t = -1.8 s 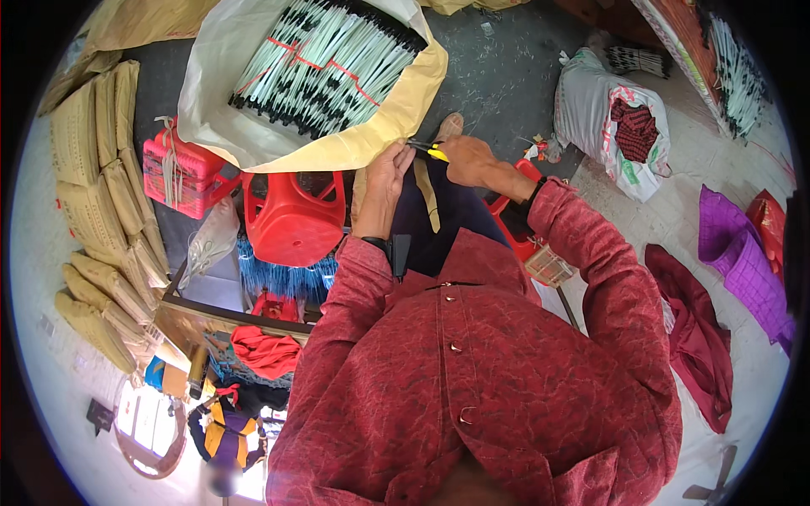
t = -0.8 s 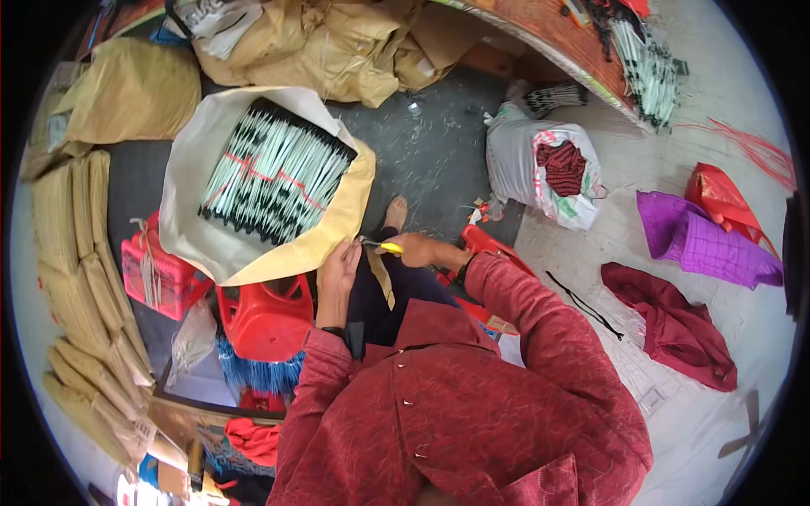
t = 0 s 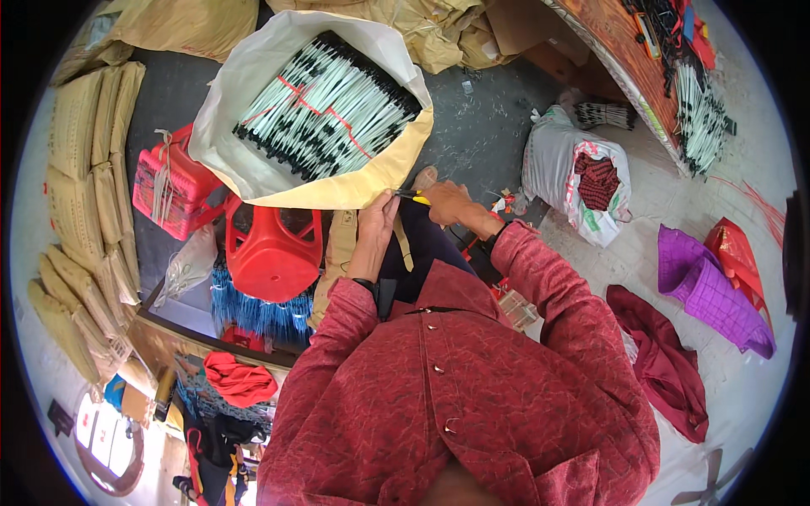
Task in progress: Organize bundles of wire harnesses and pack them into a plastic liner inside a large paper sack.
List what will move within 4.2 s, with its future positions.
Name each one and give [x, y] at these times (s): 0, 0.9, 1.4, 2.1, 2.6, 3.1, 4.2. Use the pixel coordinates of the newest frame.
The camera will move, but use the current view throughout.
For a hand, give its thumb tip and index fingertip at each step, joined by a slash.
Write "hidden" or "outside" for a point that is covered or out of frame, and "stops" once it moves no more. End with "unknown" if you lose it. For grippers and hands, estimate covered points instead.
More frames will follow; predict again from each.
yellow-handled pliers: [415, 196] [414, 189] [417, 189] [451, 161] [419, 176] [409, 169] [387, 151]
left hand: [388, 190]/[384, 185] [386, 190]/[382, 185] [384, 189]/[386, 188] [371, 185]/[372, 183] [380, 189]/[380, 185] [382, 183]/[382, 180] [376, 185]/[366, 158]
right hand: [438, 212]/[424, 203] [430, 187]/[432, 182] [431, 185]/[432, 179] [448, 173]/[451, 165] [418, 189]/[422, 190] [404, 180]/[407, 174] [392, 163]/[388, 150]

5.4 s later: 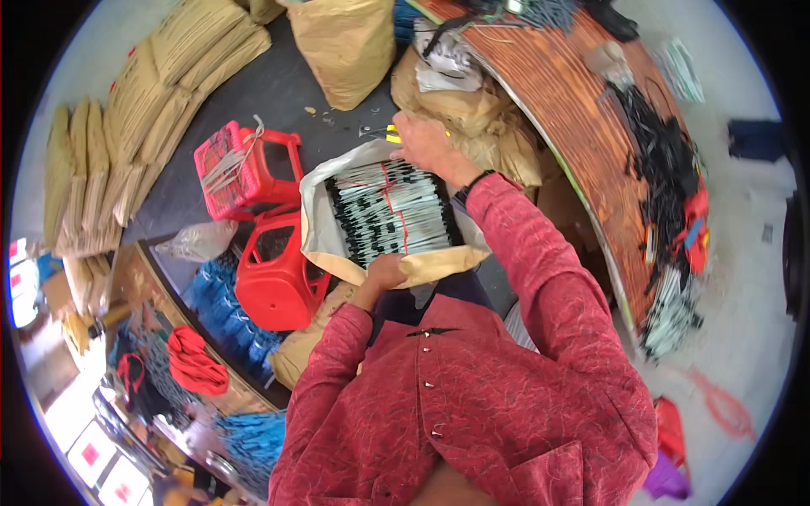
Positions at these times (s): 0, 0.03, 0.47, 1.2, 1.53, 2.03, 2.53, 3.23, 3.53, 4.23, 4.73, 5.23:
yellow-handled pliers: [386, 133] [381, 128] [398, 188] [392, 168] [388, 175] [389, 173] [389, 165] [390, 173] [408, 166] [411, 167] [404, 169] [401, 170]
left hand: [407, 272]/[408, 261] [408, 269]/[408, 258] [413, 249]/[406, 235] [379, 203]/[383, 197] [378, 200]/[381, 193] [395, 220]/[390, 223] [380, 182]/[376, 170] [383, 184]/[381, 182] [383, 184]/[382, 182] [385, 180]/[384, 177] [385, 183]/[383, 182] [385, 184]/[385, 185]
right hand: [397, 143]/[402, 126] [391, 136]/[395, 119] [405, 202]/[403, 190] [392, 186]/[396, 175] [390, 188]/[392, 176] [389, 180]/[393, 173] [387, 178]/[393, 173] [392, 183]/[392, 180] [417, 167]/[411, 163] [417, 175]/[418, 173] [424, 166]/[415, 167] [418, 170]/[414, 168]

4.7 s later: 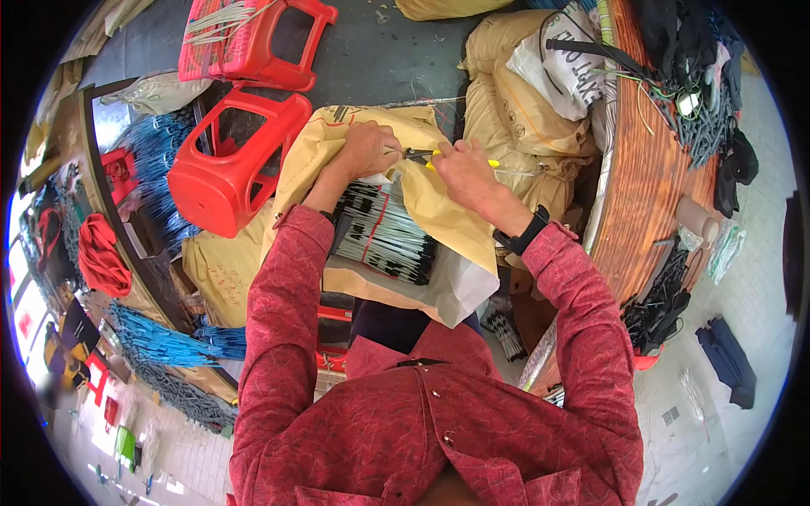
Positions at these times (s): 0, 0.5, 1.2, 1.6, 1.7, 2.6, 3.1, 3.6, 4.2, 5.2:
yellow-handled pliers: [429, 157] [425, 156] [423, 159] [428, 167] [430, 166] [427, 159] [425, 156] [422, 155] [426, 168] [413, 139]
right hand: [454, 172]/[442, 164] [444, 173]/[440, 166] [445, 170]/[444, 166] [443, 181]/[448, 178] [442, 181]/[447, 177] [442, 178]/[438, 171] [442, 166]/[441, 160] [444, 162]/[445, 159] [431, 186]/[441, 176] [408, 154]/[417, 148]

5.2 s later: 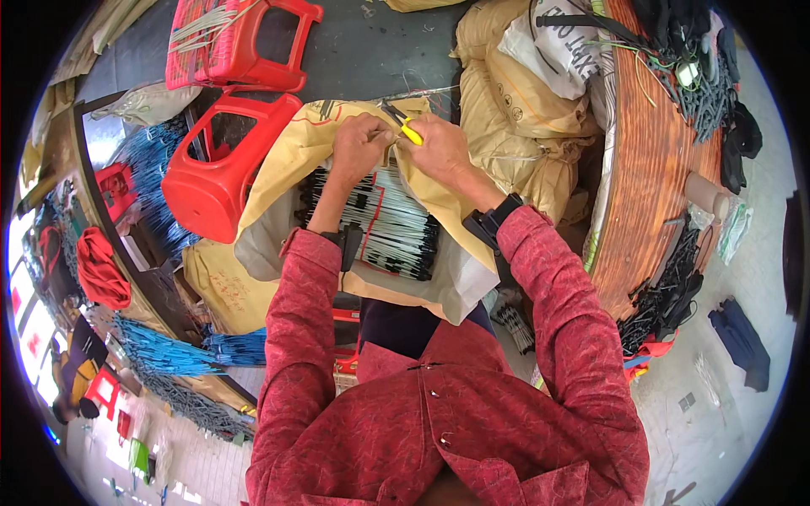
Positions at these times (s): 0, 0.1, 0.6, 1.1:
yellow-handled pliers: [405, 126] [399, 124] [426, 119] [425, 125]
left hand: [388, 135]/[386, 131] [390, 133]/[389, 129] [392, 165]/[383, 154] [394, 144]/[402, 138]
right hand: [400, 142]/[410, 135] [400, 140]/[409, 134] [415, 138]/[419, 135] [424, 146]/[416, 131]

